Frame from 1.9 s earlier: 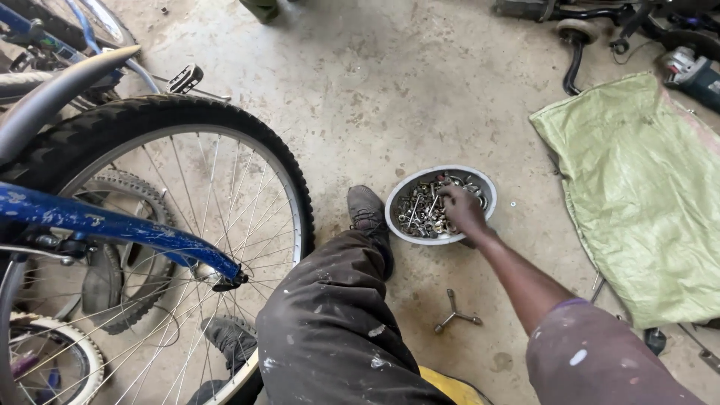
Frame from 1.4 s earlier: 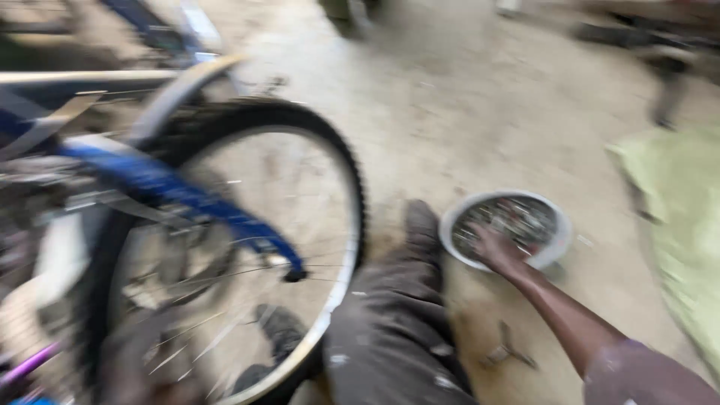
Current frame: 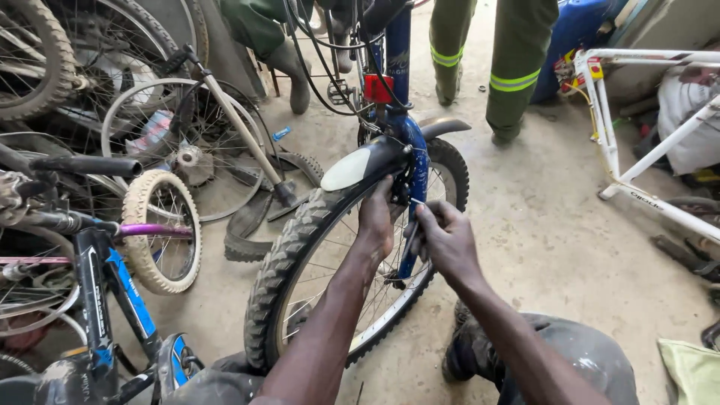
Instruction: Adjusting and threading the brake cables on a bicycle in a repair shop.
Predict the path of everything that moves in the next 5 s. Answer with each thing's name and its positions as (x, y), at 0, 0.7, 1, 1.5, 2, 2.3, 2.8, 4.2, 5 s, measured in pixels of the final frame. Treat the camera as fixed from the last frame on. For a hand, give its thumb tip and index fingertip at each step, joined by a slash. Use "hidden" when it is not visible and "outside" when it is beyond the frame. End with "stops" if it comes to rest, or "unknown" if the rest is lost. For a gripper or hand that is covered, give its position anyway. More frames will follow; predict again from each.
metal hex key: (417, 202) (415, 191) (407, 217) (404, 215) (415, 189) (418, 193) (414, 195) (405, 219) (414, 194)
left hand: (391, 176)/(399, 176) (393, 175)/(408, 180) (389, 178)/(410, 183) (379, 181)/(401, 191) (389, 180)/(410, 179) (394, 179)/(408, 178) (393, 178)/(408, 183) (393, 171)/(404, 178) (394, 172)/(402, 179)
right hand: (423, 207)/(414, 214) (425, 193)/(414, 201) (423, 191)/(415, 199) (419, 190)/(410, 197) (420, 192)/(409, 202) (412, 198)/(408, 204) (404, 209)/(414, 198) (417, 195)/(410, 206) (414, 198)/(413, 192)

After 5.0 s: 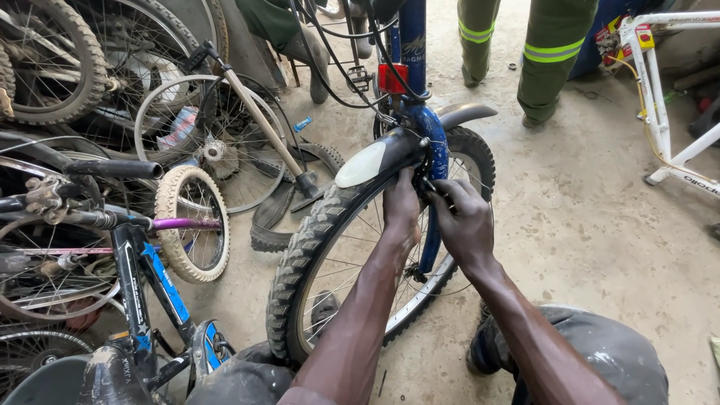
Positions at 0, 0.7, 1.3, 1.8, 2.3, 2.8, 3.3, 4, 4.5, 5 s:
metal hex key: (431, 187) (430, 186) (424, 212) (423, 211) (414, 214) (415, 214) (415, 214) (425, 211) (430, 212) (434, 191)
left hand: (410, 163)/(419, 170) (413, 166)/(421, 173) (408, 171)/(417, 177) (409, 167)/(420, 168) (401, 172)/(421, 170) (402, 171)/(424, 169) (397, 171)/(426, 184) (398, 173)/(429, 176) (397, 178)/(428, 186) (394, 164)/(430, 168)
right hand: (431, 191)/(430, 184) (433, 189)/(429, 190) (432, 186)/(432, 191) (433, 186)/(428, 192) (435, 183)/(431, 193) (433, 182)/(430, 196) (434, 183)/(430, 196) (444, 176)/(440, 189) (445, 184)/(434, 191) (438, 184)/(429, 194)

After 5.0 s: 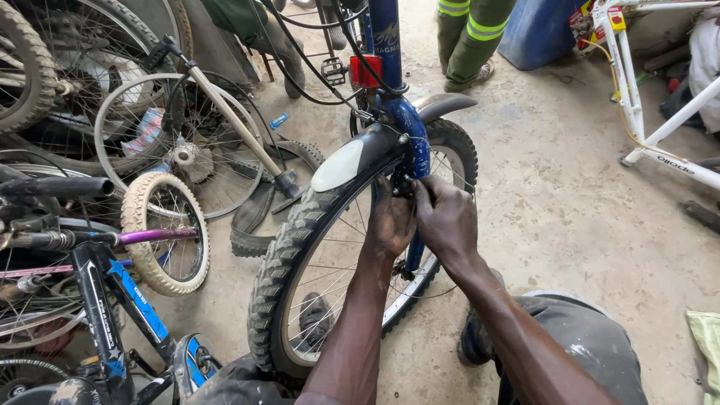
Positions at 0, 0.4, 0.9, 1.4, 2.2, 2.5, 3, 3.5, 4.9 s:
metal hex key: (412, 191) (400, 213) (396, 210) (390, 206) (400, 216) (399, 218) (400, 218) (402, 217) hidden
left hand: (369, 166)/(407, 167) (371, 176)/(405, 192) (372, 176)/(404, 191) (370, 175)/(394, 192) (369, 172)/(403, 186) (373, 173)/(404, 172) (375, 174)/(405, 177) (378, 174)/(404, 185) (383, 213)/(396, 207)
right hand: (416, 184)/(407, 195) (414, 180)/(403, 197) (420, 176)/(409, 192) (417, 178)/(403, 195) (417, 179)/(406, 205) (411, 182)/(405, 202) (408, 183)/(400, 195) (410, 181)/(402, 205) (425, 173)/(412, 195)

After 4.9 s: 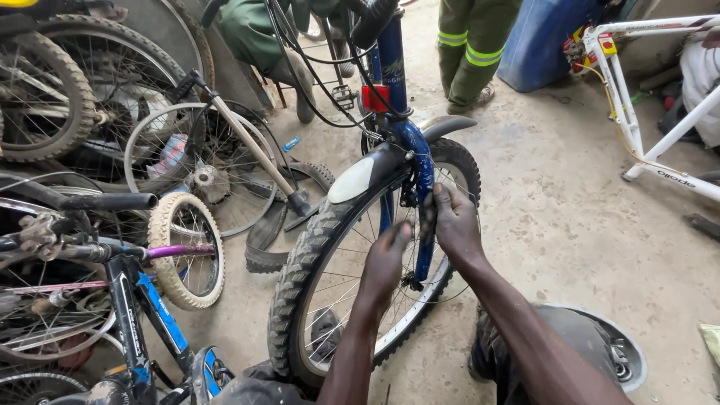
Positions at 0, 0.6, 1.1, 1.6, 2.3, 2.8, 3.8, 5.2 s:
blue bicycle: (403, 129) (408, 131) (409, 136) (434, 140) (419, 115) (408, 94) (388, 59) (330, 132)
left hand: (396, 221)/(408, 216) (369, 282)/(336, 258) (414, 288)/(366, 252) (461, 293)/(393, 255) (473, 277)/(472, 249) (391, 198)/(365, 151) (219, 35)/outside (232, 22)/outside
right hand: (434, 185)/(422, 205) (429, 161)/(447, 155) (439, 155)/(444, 147) (466, 176)/(463, 177) (473, 247)/(459, 253) outside outside unknown

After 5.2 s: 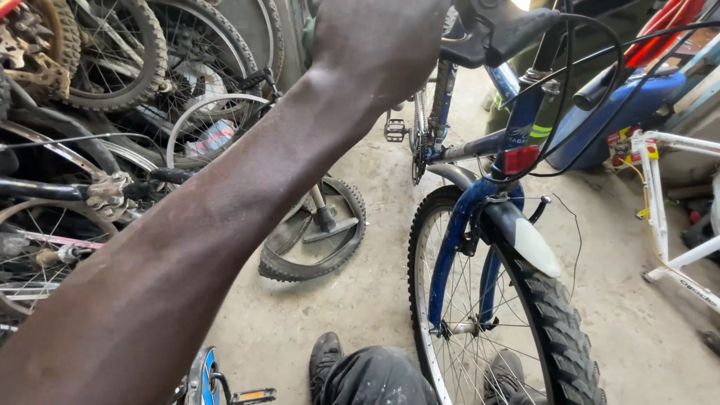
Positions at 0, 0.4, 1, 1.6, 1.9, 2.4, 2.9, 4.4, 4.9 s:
blue bicycle: (489, 186) (520, 193) (547, 247) (517, 186) (513, 183) (516, 185) (514, 187) stops
metal hex key: hidden hidden hidden hidden (533, 308) (516, 258) (509, 287) hidden hidden
left hand: (438, 68)/(422, 23) (492, 41)/(466, 28) outside/(708, 90) (483, 258)/(484, 257) (486, 222)/(505, 234) (493, 225)/(505, 239) (497, 227)/(504, 241) (494, 229)/(500, 240) (490, 237)/(498, 244)

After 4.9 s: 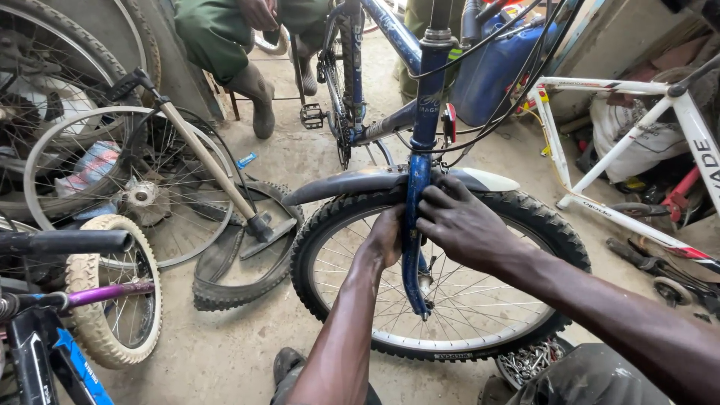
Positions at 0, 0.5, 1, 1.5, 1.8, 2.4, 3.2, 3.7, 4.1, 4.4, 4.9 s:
metal hex key: hidden (434, 229) (436, 231) (438, 231) (437, 232) (455, 230) (452, 234) (441, 232) stops
right hand: (426, 223)/(427, 226) (425, 230)/(433, 233) (429, 226)/(432, 223) (426, 225)/(430, 227) (424, 226)/(430, 223) (447, 223)/(445, 215) (442, 224)/(446, 213) (430, 228)/(432, 225) (430, 226)/(434, 229) (429, 226)/(435, 231) (431, 224)/(437, 235)

